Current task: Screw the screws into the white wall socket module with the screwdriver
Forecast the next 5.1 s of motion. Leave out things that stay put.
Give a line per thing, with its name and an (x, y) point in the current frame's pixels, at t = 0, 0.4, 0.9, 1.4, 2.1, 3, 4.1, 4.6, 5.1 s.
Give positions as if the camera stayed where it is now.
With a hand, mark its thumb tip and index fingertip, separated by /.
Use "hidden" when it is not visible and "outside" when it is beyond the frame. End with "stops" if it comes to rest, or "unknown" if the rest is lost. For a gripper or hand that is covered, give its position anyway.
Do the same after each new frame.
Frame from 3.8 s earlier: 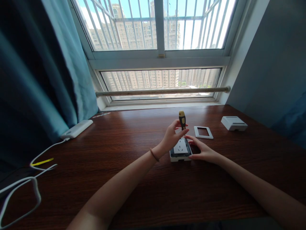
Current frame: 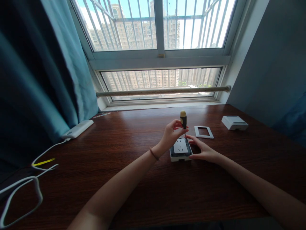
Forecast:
yellow and black screwdriver: (184, 125) (185, 124) (186, 126) (184, 127) (183, 126) (186, 126) (189, 129) (181, 126) (184, 124)
left hand: (189, 130)/(185, 125) (187, 129)/(187, 124) (189, 131)/(188, 127) (189, 133)/(187, 128) (188, 130)/(185, 125) (191, 132)/(189, 126) (192, 134)/(189, 130) (188, 130)/(185, 124) (188, 129)/(186, 124)

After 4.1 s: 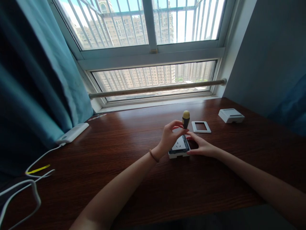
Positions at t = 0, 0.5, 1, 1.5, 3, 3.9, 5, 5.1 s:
yellow and black screwdriver: (185, 125) (177, 123) (180, 120) (182, 121) (178, 122) stops
left hand: (188, 130)/(186, 126) (184, 126)/(182, 120) (184, 125)/(182, 120) (185, 126)/(183, 121) (182, 125)/(179, 121) stops

